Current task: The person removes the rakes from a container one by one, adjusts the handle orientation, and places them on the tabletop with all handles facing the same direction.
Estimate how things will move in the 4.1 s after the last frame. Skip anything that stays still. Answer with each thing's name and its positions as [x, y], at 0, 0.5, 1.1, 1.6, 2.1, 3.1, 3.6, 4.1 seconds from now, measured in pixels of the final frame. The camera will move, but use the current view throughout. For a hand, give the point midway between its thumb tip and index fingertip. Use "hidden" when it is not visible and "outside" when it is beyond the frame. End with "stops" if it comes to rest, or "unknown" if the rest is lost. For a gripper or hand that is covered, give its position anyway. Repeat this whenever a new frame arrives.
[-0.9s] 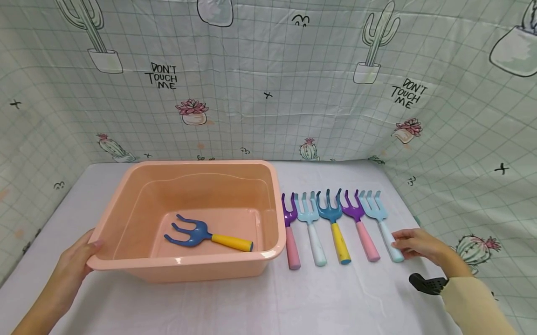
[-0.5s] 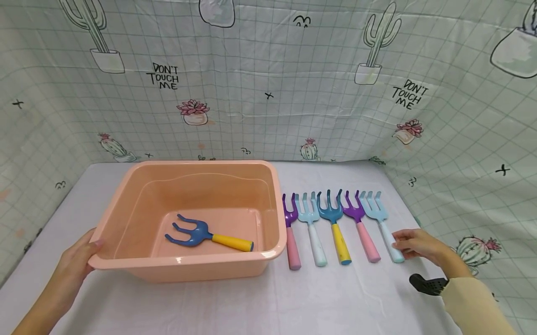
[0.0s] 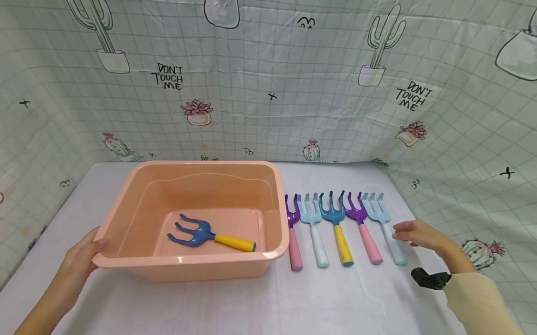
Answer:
right hand: [392, 230] [364, 200] [302, 179] [255, 183] [223, 203] [224, 240] [228, 241] [230, 236]

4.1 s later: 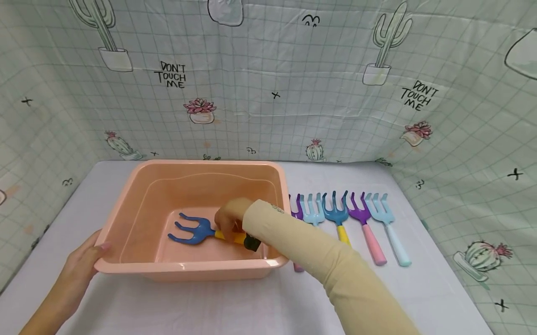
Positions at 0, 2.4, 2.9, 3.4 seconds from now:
blue toy rake with yellow handle: [212, 233] [257, 195] [283, 189] [317, 185]
right hand: [233, 236] [277, 195] [303, 196] [333, 198]

